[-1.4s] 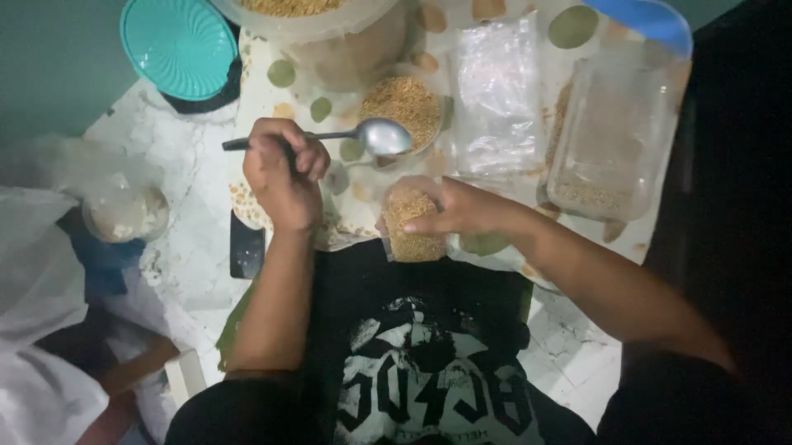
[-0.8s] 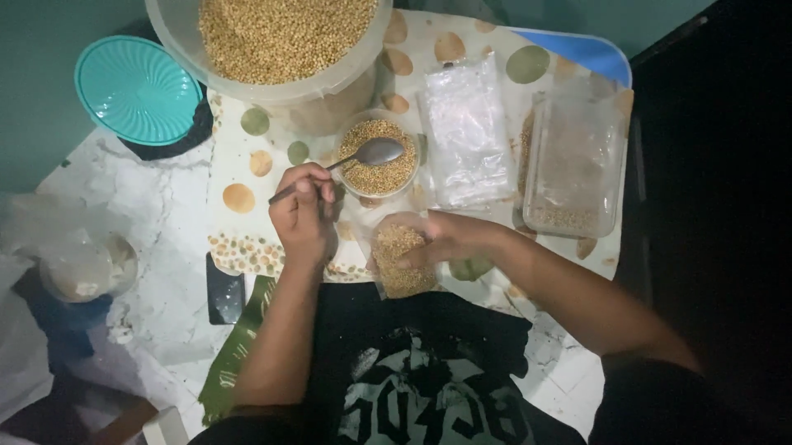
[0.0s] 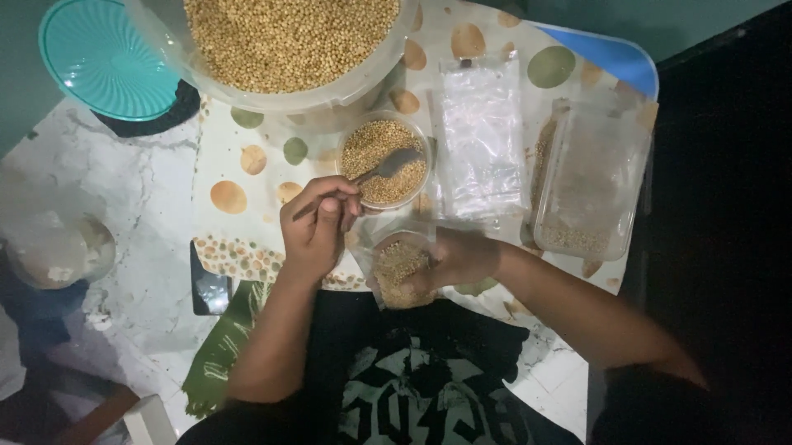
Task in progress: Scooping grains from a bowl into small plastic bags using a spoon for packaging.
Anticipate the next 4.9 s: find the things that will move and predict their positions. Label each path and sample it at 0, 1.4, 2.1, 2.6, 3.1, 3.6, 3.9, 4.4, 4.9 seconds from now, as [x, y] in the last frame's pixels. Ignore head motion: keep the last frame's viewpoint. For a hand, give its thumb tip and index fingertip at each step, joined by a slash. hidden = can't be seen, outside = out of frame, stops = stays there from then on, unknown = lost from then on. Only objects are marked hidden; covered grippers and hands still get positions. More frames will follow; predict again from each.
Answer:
metal spoon with dark handle: [360, 180] [324, 193] [338, 220] [335, 170] [349, 179] [324, 186] [327, 207] [313, 249] [324, 169]
small plastic bag of grains: [402, 267] [407, 261] [409, 259] [408, 261] [405, 262] [407, 261] [407, 260] [417, 263] [426, 283]
left hand: [330, 196]/[356, 190] [276, 203]/[308, 207] [308, 223]/[332, 238] [304, 176]/[333, 184] [317, 176]/[342, 188] [280, 182]/[310, 196] [285, 204]/[318, 219] [240, 277]/[295, 275] [278, 179]/[309, 181]
right hand: [406, 288]/[376, 249] [413, 291]/[385, 245] [420, 278]/[394, 234] [400, 293]/[378, 251] [405, 292]/[380, 249] [406, 286]/[383, 240] [406, 288]/[389, 239] [405, 292]/[381, 240] [411, 306]/[387, 262]

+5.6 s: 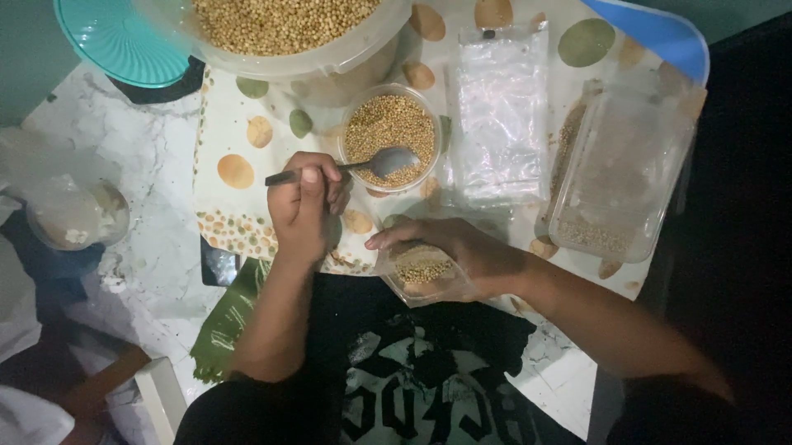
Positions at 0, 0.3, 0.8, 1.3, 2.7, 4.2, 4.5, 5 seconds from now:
metal spoon with dark handle: [344, 167] [338, 167] [321, 199] [340, 237] [332, 168] [341, 154] [360, 160] [346, 172]
small plastic bag of grains: [422, 271] [423, 270] [431, 253] [427, 250] [417, 265] [401, 270] stops
left hand: [310, 163]/[339, 177] [293, 158]/[325, 171] [234, 207]/[295, 215] [274, 258]/[332, 256] [287, 159]/[319, 171] [308, 166]/[340, 162] [335, 172]/[364, 165] [316, 172]/[345, 182]
right hand: [409, 294]/[378, 245] [412, 296]/[378, 246] [410, 280]/[383, 239] [404, 273]/[388, 232] [398, 300]/[373, 270] [402, 301]/[370, 260] [406, 299]/[372, 260] [403, 301]/[377, 270]

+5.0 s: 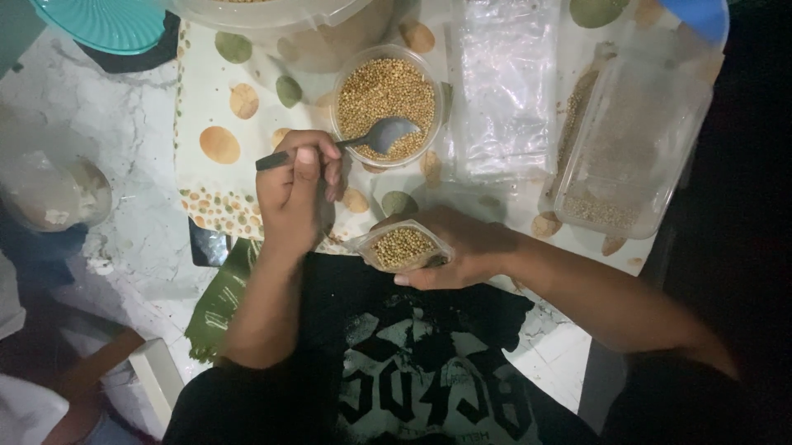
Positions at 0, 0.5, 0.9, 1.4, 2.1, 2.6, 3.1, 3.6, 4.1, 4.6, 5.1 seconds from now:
metal spoon with dark handle: [340, 145] [335, 141] [301, 155] [305, 190] [289, 145] [319, 116] [314, 124] [316, 125] [291, 150] [309, 192] [319, 205]
small plastic bag of grains: [401, 247] [401, 243] [407, 229] [408, 227] [408, 227] [400, 237] [400, 236] [399, 236] [401, 232] [410, 227] [413, 222]
left hand: [308, 145]/[340, 156] [297, 130]/[331, 144] [240, 161]/[287, 167] [244, 196]/[294, 207] [216, 173]/[271, 164] [286, 123]/[320, 129] [280, 119]/[315, 137] [276, 110]/[311, 132] [230, 149]/[275, 161] [254, 199]/[296, 211] [245, 246]/[302, 238]
right hand: [404, 282]/[375, 250] [398, 278]/[387, 255] [398, 272]/[389, 235] [401, 264]/[379, 232] [394, 273]/[377, 231] [392, 276]/[387, 250] [390, 272]/[406, 256] [397, 270]/[405, 252] [400, 265]/[391, 232] [404, 266]/[381, 223] [395, 259]/[375, 204]

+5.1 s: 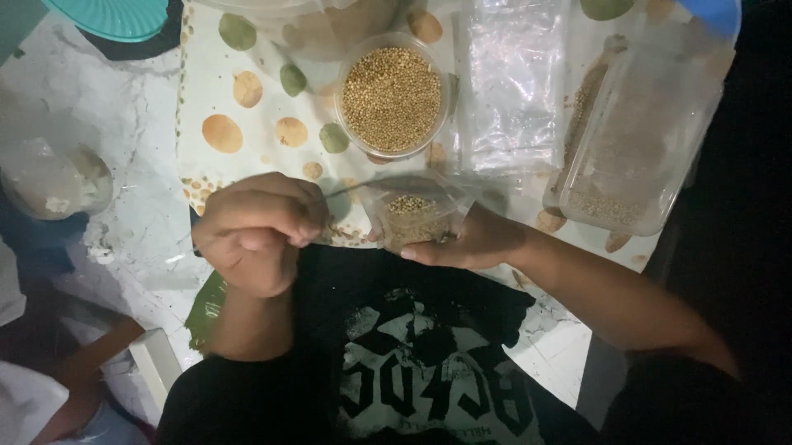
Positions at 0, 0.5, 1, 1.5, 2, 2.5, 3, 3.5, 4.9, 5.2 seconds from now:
metal spoon with dark handle: [324, 197] [297, 112] [332, 112] [336, 119] [309, 130] [325, 175] [311, 161] [326, 115] [327, 189] [336, 193]
small plastic bag of grains: [417, 216] [466, 258] [437, 247] [443, 245] [433, 233] [439, 212] [434, 206] [427, 252] [439, 215] [439, 211]
left hand: [250, 236]/[306, 230] [246, 121]/[290, 125] [296, 109]/[330, 124] [303, 101]/[334, 122] [251, 117]/[295, 134] [260, 183]/[317, 190] [231, 203]/[295, 193] [292, 121]/[329, 129] [268, 197]/[314, 211] [280, 205]/[332, 217]
right hand: [399, 253]/[379, 198] [428, 275]/[404, 225] [409, 277]/[375, 220] [402, 262]/[379, 218] [397, 262]/[371, 216] [411, 248]/[391, 219] [410, 255]/[384, 218] [413, 287]/[375, 231] [399, 250]/[391, 190] [419, 241]/[391, 213]

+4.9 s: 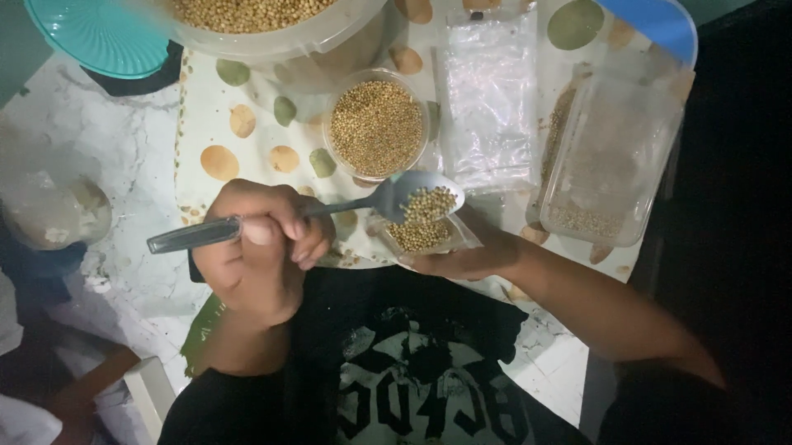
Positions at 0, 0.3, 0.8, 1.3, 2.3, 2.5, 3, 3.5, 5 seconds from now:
metal spoon with dark handle: [314, 211] [323, 215] [307, 140] [335, 117] [338, 156] [336, 158] [305, 160] [299, 215] [299, 165]
small plastic bag of grains: [424, 232] [424, 229] [426, 266] [429, 263] [416, 266] [417, 266] [422, 249] [419, 239] [426, 229]
left hand: [259, 221]/[303, 232] [270, 228]/[319, 237] [263, 157]/[299, 157] [312, 141]/[337, 132] [318, 156]/[348, 165] [316, 150]/[342, 164] [263, 152]/[294, 168] [249, 226]/[290, 241] [238, 190]/[289, 186]
right hand: [388, 267]/[378, 210] [406, 258]/[380, 232] [405, 297]/[370, 234] [416, 292]/[383, 246] [401, 287]/[369, 240] [406, 291]/[371, 239] [442, 287]/[378, 238] [404, 292]/[382, 254] [404, 279]/[380, 236]

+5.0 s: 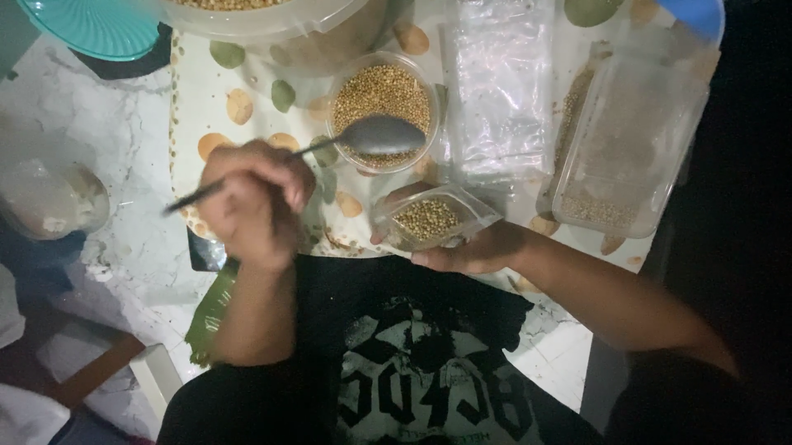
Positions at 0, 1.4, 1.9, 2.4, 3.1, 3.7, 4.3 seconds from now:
metal spoon with dark handle: [298, 153] [330, 146] [317, 143] [263, 187] [283, 192] [306, 134] [319, 142]
small plastic bag of grains: [432, 219] [420, 226] [402, 239] [387, 233] [399, 234] [384, 241] [376, 236]
left hand: [234, 181]/[288, 175] [298, 135]/[329, 155] [280, 129]/[311, 148] [192, 191]/[248, 198] [210, 225]/[277, 220] [259, 146]/[305, 145] [285, 146]/[324, 155]
right hand: [409, 270]/[384, 227] [388, 265]/[386, 194] [373, 280]/[364, 204] [380, 270]/[372, 216] [375, 271]/[368, 228] [376, 275]/[361, 233] [365, 269]/[356, 221]

